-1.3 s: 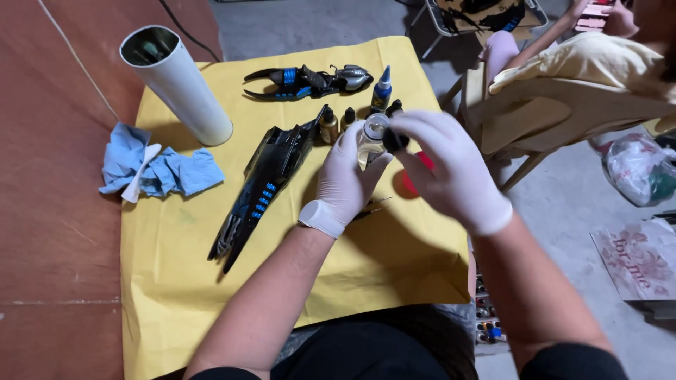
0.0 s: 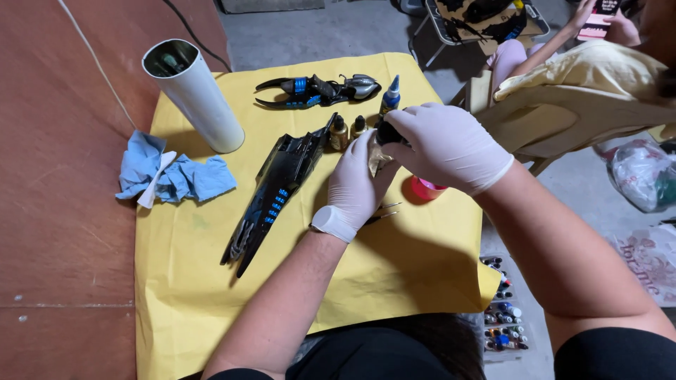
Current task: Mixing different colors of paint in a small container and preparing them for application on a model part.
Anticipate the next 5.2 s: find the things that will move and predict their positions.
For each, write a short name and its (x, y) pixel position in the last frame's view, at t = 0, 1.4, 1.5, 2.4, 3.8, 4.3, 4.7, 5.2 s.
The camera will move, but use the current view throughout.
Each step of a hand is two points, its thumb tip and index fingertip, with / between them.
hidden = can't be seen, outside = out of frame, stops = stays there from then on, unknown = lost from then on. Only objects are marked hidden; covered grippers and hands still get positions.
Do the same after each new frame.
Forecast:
clear labeled plastic bottle: (378, 154) (434, 121) stops
black bottle cap: (388, 132) (444, 96) (443, 93) (449, 96) stops
small pink cup: (428, 187) (472, 217) (467, 222) (431, 213) (407, 212) (408, 213) (410, 213) (404, 213)
pair of thin black paintbrushes: (377, 214) (377, 214) (377, 214) (368, 212) (330, 210) stops
left hand: (396, 166)/(377, 135) (443, 130)/(435, 79) (441, 128)/(434, 75) (352, 226)/(354, 221) (381, 250)/(379, 241) (380, 249)/(379, 242) (379, 248)/(378, 241) (376, 258)/(380, 244)
right hand: (389, 153)/(401, 136) (455, 242)/(492, 177) (454, 249)/(484, 182) (424, 242)/(448, 173) (407, 237)/(420, 178) (409, 236)/(419, 181) stops

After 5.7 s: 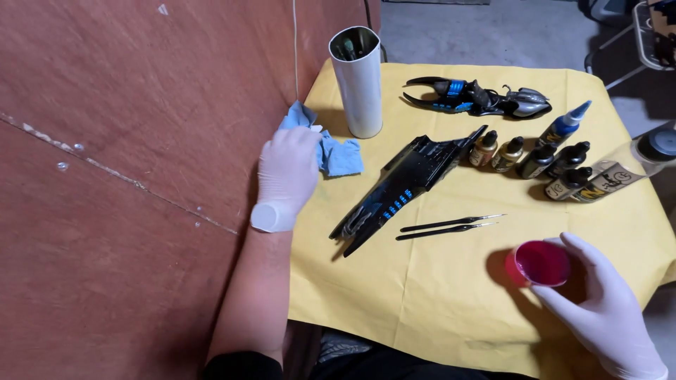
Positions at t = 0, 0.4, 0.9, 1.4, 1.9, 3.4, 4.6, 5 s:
small pink cup: (538, 265) (534, 264) (535, 262) (534, 264) (531, 263) (539, 261) (505, 277) (519, 282)
crumpled blue paper towel: (338, 156) (338, 156) (345, 158) (306, 133) (286, 128) (648, 379) (514, 273) (544, 279)
white tissue: (315, 130) (302, 130) (322, 133) (347, 174) stops
left hand: (310, 144)/(318, 140) (287, 140)/(285, 149) (330, 161)/(338, 154) (280, 142)/(279, 124) (264, 138)/(251, 123) (546, 298)/(536, 221) (524, 310)/(530, 260) (501, 304)/(534, 262)
right hand: (537, 292)/(562, 237) (533, 294)/(557, 235) (533, 293)/(558, 236) (531, 288)/(555, 236) (529, 288)/(554, 235) outside/(658, 363) (534, 293)/(535, 295) (556, 338)/(525, 293)

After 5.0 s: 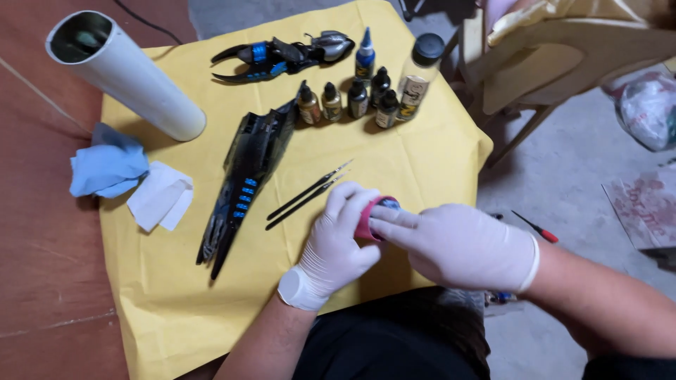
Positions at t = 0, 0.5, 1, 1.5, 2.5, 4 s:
crumpled blue paper towel: (388, 206) (381, 224) (395, 203) (389, 201) (369, 222) (384, 216)
left hand: (372, 243)/(376, 195) (388, 227)/(381, 189) (388, 226)/(377, 184) (382, 233)/(375, 185) (381, 238)/(371, 198) (378, 245)/(373, 196)
right hand: (413, 251)/(378, 226) (416, 244)/(392, 226) (415, 246)/(371, 199) (413, 242)/(372, 198) (400, 256)/(374, 217) (404, 261)/(365, 214)

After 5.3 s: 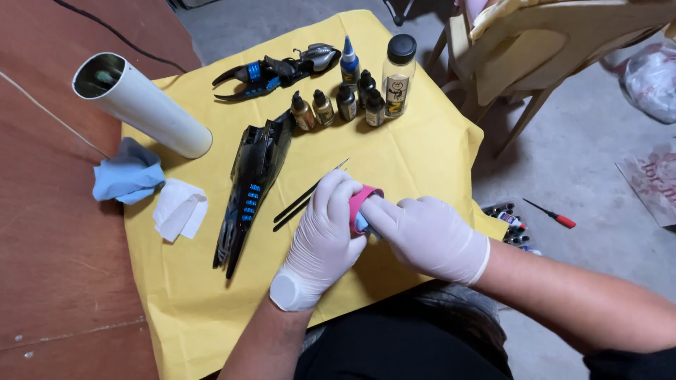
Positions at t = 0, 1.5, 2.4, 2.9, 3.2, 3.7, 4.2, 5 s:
small pink cup: (363, 210) (362, 227) (382, 214) (395, 214) (399, 214) (399, 224) (396, 220) (392, 231)
crumpled blue paper towel: (363, 220) (451, 183) (380, 254) (405, 249) (423, 245) (408, 258) (403, 256) (390, 268)
left hand: (356, 223)/(359, 185) (382, 247)/(358, 204) (373, 223)/(382, 198) (376, 215)/(392, 197) (389, 215)/(393, 198) (385, 214)/(393, 210) (388, 217)/(392, 208) (381, 223)/(389, 217)
right hand: (399, 224)/(371, 199) (465, 195)/(429, 192) (399, 264)/(360, 223) (403, 254)/(378, 218) (412, 260)/(400, 244) (396, 261)/(386, 238) (419, 259)/(398, 242) (403, 258)/(396, 248)

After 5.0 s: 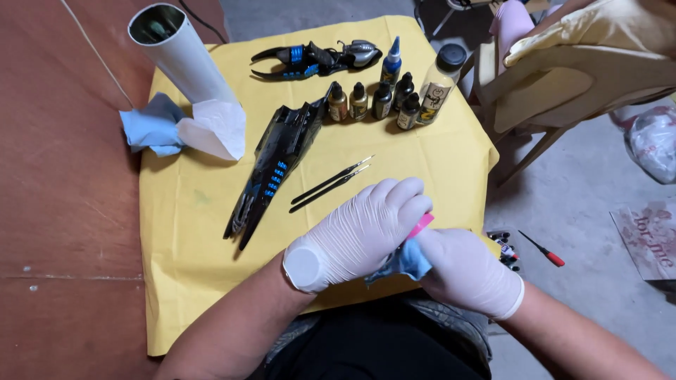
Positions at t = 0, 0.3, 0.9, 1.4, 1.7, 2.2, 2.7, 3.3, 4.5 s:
small pink cup: (420, 225) (427, 218) (410, 199) (387, 215) (378, 234) (404, 253) (399, 247) (431, 258) (401, 242)
crumpled blue paper towel: (405, 263) (421, 255) (464, 206) (504, 206) (499, 207) (460, 206) (450, 206) (459, 213) (425, 262)
left hand: (411, 215)/(420, 211) (412, 207)/(431, 195) (403, 205)/(406, 175) (407, 238)/(384, 183) (397, 258)/(376, 203) (407, 284)/(414, 220) (407, 279)/(412, 217) (437, 271)/(434, 219) (417, 276)/(410, 216)
right hand: (418, 256)/(413, 245) (414, 252)/(407, 229) (451, 217)/(447, 229) (503, 218)/(495, 191) (490, 217)/(489, 201) (462, 213)/(455, 222) (463, 209)/(451, 207) (474, 223)/(476, 209) (427, 294)/(403, 248)

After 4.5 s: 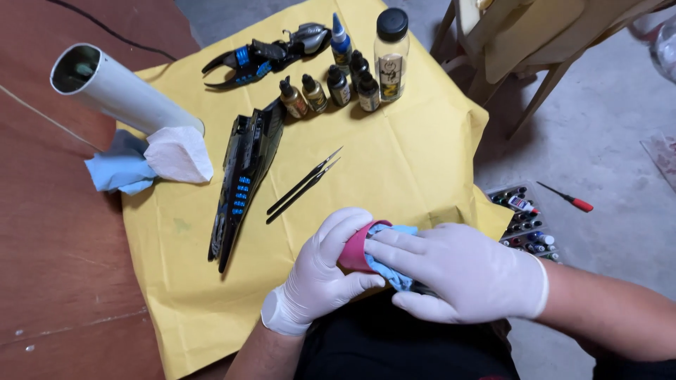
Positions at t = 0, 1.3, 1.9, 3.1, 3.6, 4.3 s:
small pink cup: (362, 247) (374, 252) (365, 269) (360, 263) (355, 265) (356, 248)
crumpled blue paper towel: (391, 264) (390, 278) (395, 287) (400, 267) (384, 283) (396, 217)
left hand: (383, 281)/(369, 218) (366, 257)/(374, 229) (353, 260)/(369, 251) (343, 253)/(361, 242) (340, 269)/(355, 251) (342, 230)/(354, 227)
right hand: (395, 299)/(368, 252) (394, 268)/(377, 255) (402, 279)/(382, 269) (383, 270)/(392, 275) (383, 282)/(371, 260) (398, 240)/(378, 243)

